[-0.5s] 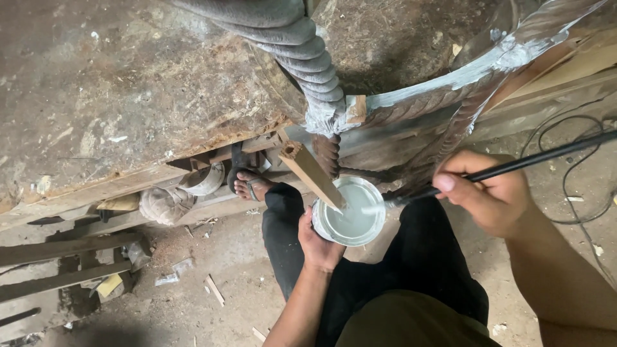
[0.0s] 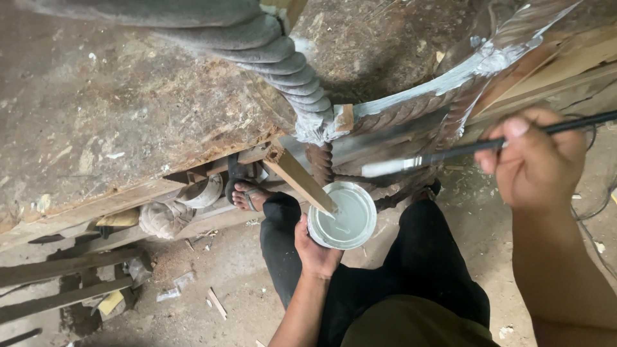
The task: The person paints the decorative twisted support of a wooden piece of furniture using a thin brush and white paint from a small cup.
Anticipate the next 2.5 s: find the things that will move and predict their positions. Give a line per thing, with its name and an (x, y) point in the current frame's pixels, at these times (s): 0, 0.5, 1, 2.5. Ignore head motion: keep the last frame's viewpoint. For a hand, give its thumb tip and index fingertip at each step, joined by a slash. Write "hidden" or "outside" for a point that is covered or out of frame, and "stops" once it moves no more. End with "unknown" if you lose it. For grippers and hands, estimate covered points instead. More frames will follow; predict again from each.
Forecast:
thin black-handled paintbrush: (492, 144) (500, 88) (506, 77) (553, 60)
right hand: (513, 126)/(503, 143) (515, 62)/(505, 75) (485, 63)/(475, 73) (536, 37)/(522, 55)

